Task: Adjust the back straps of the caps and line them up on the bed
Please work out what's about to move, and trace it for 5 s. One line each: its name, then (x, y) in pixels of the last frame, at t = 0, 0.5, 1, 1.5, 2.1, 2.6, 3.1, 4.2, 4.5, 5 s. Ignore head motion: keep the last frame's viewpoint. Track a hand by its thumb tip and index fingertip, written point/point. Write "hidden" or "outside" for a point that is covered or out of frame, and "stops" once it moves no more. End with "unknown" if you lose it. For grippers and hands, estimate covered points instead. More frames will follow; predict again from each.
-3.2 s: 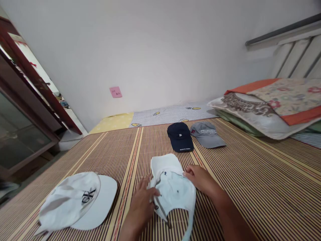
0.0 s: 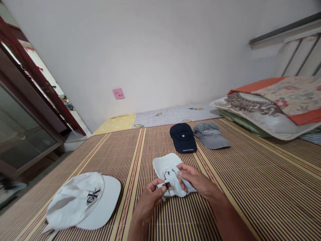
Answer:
right hand: (176, 172)/(175, 172) (171, 181)/(174, 180) (169, 184)/(172, 183) (171, 180)/(175, 188) (171, 177)/(173, 181) (174, 184)/(176, 185) (176, 188)/(177, 189) stops

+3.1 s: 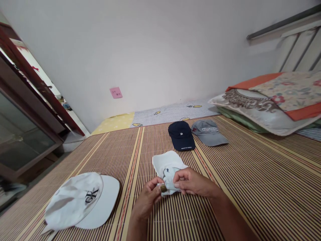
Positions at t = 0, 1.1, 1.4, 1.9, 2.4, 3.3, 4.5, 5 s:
left hand: (164, 184)/(163, 189) (166, 186)/(165, 191) (167, 185)/(165, 190) (168, 185)/(166, 191) (169, 184)/(166, 191) (169, 185)/(167, 190) (173, 190)/(170, 195) (169, 187)/(165, 193)
right hand: (173, 186)/(175, 187) (173, 188)/(173, 190) (174, 187)/(173, 190) (174, 186)/(174, 188) (174, 187)/(175, 187) (171, 185)/(173, 186) (173, 194)/(174, 190) (185, 182)/(181, 181)

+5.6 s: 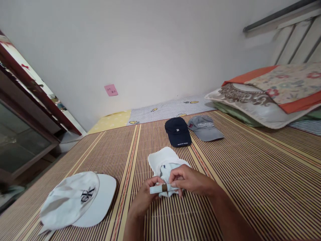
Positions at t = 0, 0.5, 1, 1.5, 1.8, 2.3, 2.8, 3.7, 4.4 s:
left hand: (166, 184)/(163, 190) (165, 182)/(163, 189) (166, 184)/(163, 189) (156, 182)/(167, 187) (165, 189)/(166, 187) (163, 184)/(161, 186) (164, 186)/(163, 189) (162, 182)/(162, 185) (159, 174)/(161, 181)
right hand: (172, 186)/(172, 189) (170, 185)/(171, 188) (169, 184)/(170, 187) (170, 183)/(170, 187) (168, 185)/(169, 187) (182, 187)/(180, 185) (183, 181)/(180, 182) (182, 179)/(181, 181) (180, 187)/(176, 182)

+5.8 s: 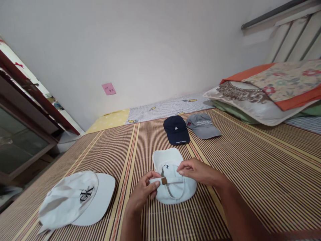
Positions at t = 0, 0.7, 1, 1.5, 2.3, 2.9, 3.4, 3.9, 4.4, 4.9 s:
white baseball cap with a brass strap buckle: (172, 177) (170, 175) (170, 175) (170, 173) stops
left hand: (161, 180)/(160, 180) (163, 180)/(161, 179) (164, 182)/(162, 183) (165, 181)/(160, 172) (166, 182)/(165, 177) (160, 179)/(160, 175) (162, 174)/(158, 178) stops
right hand: (180, 173)/(178, 175) (173, 182)/(173, 182) (174, 182)/(174, 184) (174, 177)/(174, 179) (172, 179)/(172, 181) (172, 177)/(172, 178) (169, 183)/(163, 175) (167, 180)/(164, 178) stops

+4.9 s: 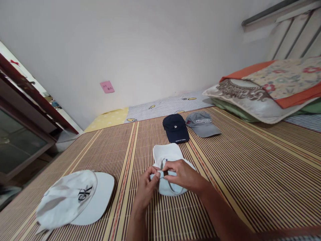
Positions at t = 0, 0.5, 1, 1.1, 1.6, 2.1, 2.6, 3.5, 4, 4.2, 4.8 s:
left hand: (160, 172)/(158, 178) (159, 170)/(158, 176) (159, 171)/(157, 177) (159, 171)/(157, 177) (158, 169)/(156, 175) (162, 172)/(159, 178) (163, 172)/(160, 177) (163, 172)/(161, 179) (167, 175)/(166, 176) (167, 176)/(165, 178) (167, 177)/(165, 179)
right hand: (166, 177)/(163, 176) (166, 177)/(163, 175) (167, 177)/(165, 175) (168, 177)/(165, 175) (168, 175)/(165, 174) (169, 178)/(165, 175) (168, 179)/(165, 174) (169, 177)/(167, 176) (168, 180)/(165, 177) (168, 181)/(166, 177) (173, 182)/(171, 180)

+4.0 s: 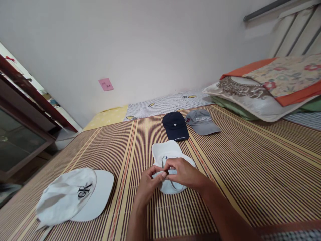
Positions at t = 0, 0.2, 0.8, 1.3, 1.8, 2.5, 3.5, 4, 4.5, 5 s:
left hand: (166, 172)/(165, 174) (166, 174)/(164, 175) (166, 174)/(164, 177) (166, 174)/(165, 181) (161, 171)/(158, 179) (157, 169)/(156, 176) (151, 159)/(148, 162) (158, 170)/(154, 164) (150, 167)/(149, 165) (149, 165)/(149, 165)
right hand: (167, 177)/(165, 175) (167, 178)/(165, 174) (172, 179)/(170, 177) (173, 179)/(171, 177) (176, 174)/(177, 175) (177, 162)/(178, 164) (181, 156)/(184, 159) (186, 163)/(185, 162) (187, 162)/(181, 161) (187, 159)/(182, 156)

